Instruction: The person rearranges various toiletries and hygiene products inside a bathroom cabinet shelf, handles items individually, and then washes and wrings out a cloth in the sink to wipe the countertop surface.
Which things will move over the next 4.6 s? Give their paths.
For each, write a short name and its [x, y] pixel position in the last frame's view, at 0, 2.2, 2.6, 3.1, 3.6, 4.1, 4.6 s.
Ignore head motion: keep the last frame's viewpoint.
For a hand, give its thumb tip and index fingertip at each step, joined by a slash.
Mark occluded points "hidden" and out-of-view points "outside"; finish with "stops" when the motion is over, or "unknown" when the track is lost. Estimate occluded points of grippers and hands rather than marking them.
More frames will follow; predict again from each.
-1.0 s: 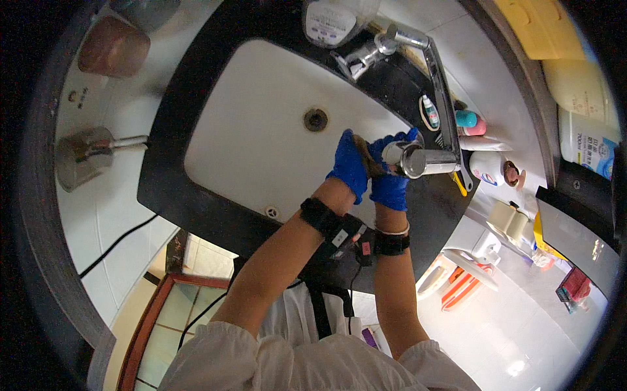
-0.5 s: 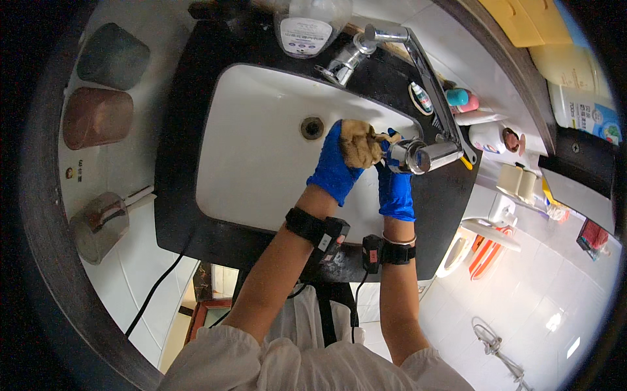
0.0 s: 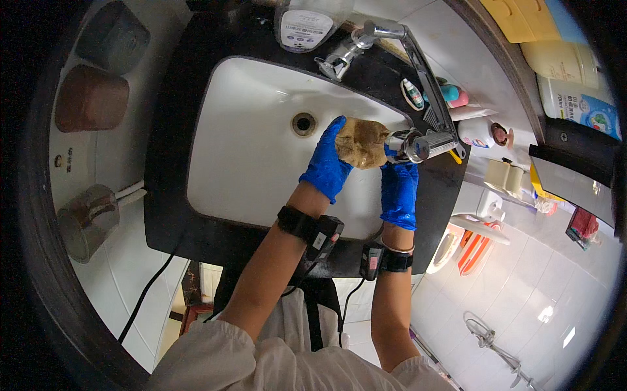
tan cleaning cloth: [362, 143] hidden [350, 153] [355, 153] [330, 146] [348, 149] [352, 134]
left hand: [348, 132]/[352, 121] [351, 127]/[364, 125] [336, 149]/[340, 137] [324, 161]/[318, 137] [323, 142]/[329, 138] [359, 146]/[356, 132] [356, 124]/[367, 129]
right hand: [389, 155]/[395, 139] [356, 129]/[357, 123] [375, 144]/[372, 134] [404, 142]/[417, 127] [365, 180]/[362, 157] [360, 143]/[363, 130] [358, 121]/[360, 122]

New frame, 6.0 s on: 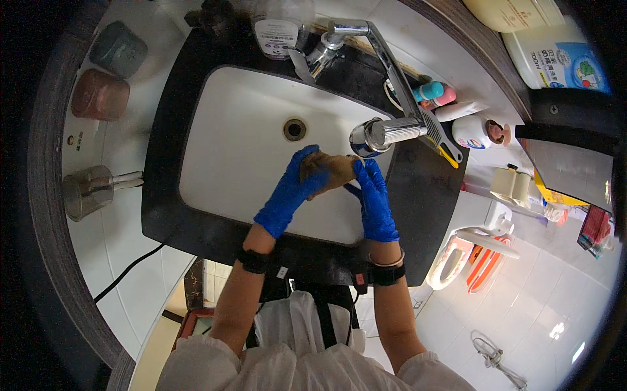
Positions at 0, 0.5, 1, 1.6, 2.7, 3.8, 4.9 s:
tan cleaning cloth: [329, 171] [342, 177] [337, 188] [349, 197] [314, 202] [328, 200] [389, 237]
left hand: [325, 174]/[317, 151] [330, 192]/[325, 173] [322, 196]/[324, 175] [347, 210]/[358, 170] [316, 217]/[310, 211] [325, 196]/[326, 189] [384, 255]/[378, 214]
right hand: [362, 167]/[356, 158] [358, 174]/[359, 162] [344, 184]/[338, 161] [337, 219]/[332, 207] [318, 196]/[322, 195] [312, 209]/[316, 204] [391, 261]/[395, 232]

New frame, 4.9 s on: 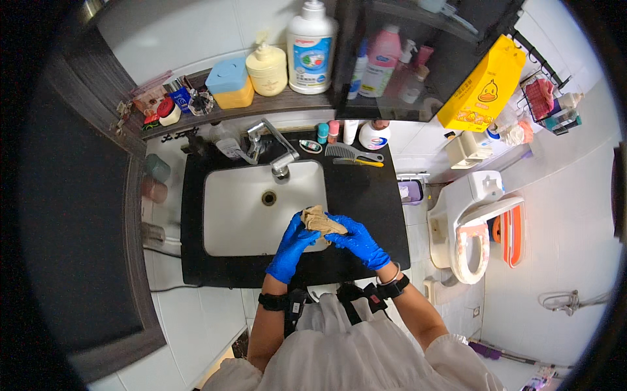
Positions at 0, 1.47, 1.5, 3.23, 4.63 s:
tan cleaning cloth: [321, 222] [331, 266] [326, 267] [362, 297] [405, 261]
left hand: [319, 232]/[311, 213] [318, 255]/[319, 249] [311, 257]/[314, 250] [349, 307]/[343, 293] [209, 366]/[199, 357]
right hand: [329, 236]/[328, 220] [352, 278]/[339, 260] [348, 279]/[337, 259] [375, 296]/[367, 288] unknown

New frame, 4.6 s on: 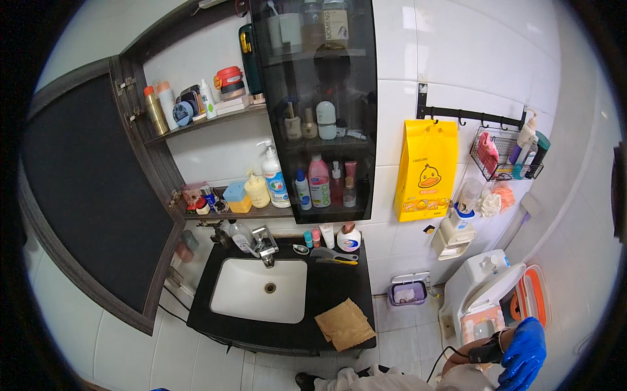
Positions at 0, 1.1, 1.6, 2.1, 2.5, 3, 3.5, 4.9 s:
tan cleaning cloth: [345, 325] [345, 325] [345, 325] [345, 325] [345, 325] [345, 325] [366, 325] [368, 332]
left hand: [172, 346]/[169, 342] [303, 350]/[302, 347] [321, 371]/[319, 369] [320, 382]/[317, 375] [334, 380]/[337, 375] outside outside [287, 382]/[292, 382]
right hand: [529, 341]/[524, 321] [370, 360]/[367, 356] [361, 370]/[360, 367] [368, 360]/[365, 356] [380, 344]/[370, 333] [449, 363]/[450, 361] [357, 335]/[361, 317] [361, 344]/[361, 328]

